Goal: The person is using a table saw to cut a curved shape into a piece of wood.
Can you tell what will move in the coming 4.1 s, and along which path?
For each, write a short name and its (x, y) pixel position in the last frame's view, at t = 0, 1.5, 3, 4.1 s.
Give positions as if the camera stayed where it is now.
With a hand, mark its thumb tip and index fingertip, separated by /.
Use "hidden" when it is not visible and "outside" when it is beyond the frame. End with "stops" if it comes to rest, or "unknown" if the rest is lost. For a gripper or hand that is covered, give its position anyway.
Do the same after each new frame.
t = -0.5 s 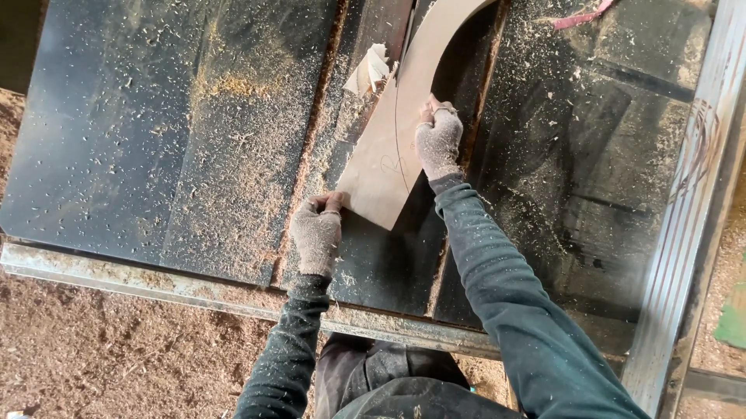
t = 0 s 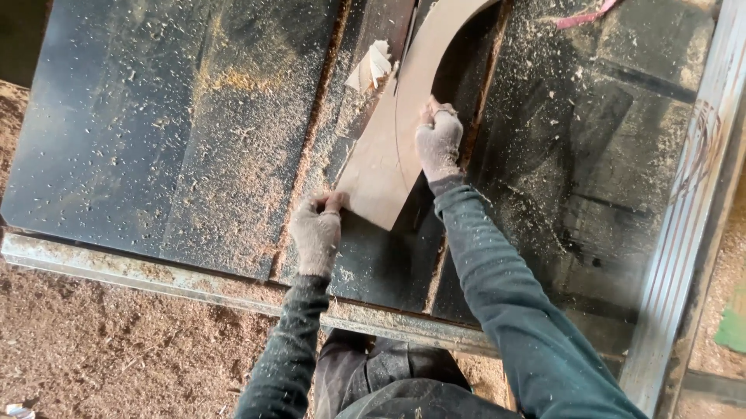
left hand: (344, 191)/(340, 196) (332, 190)/(327, 194) (331, 172)/(327, 177) (335, 172)/(326, 163)

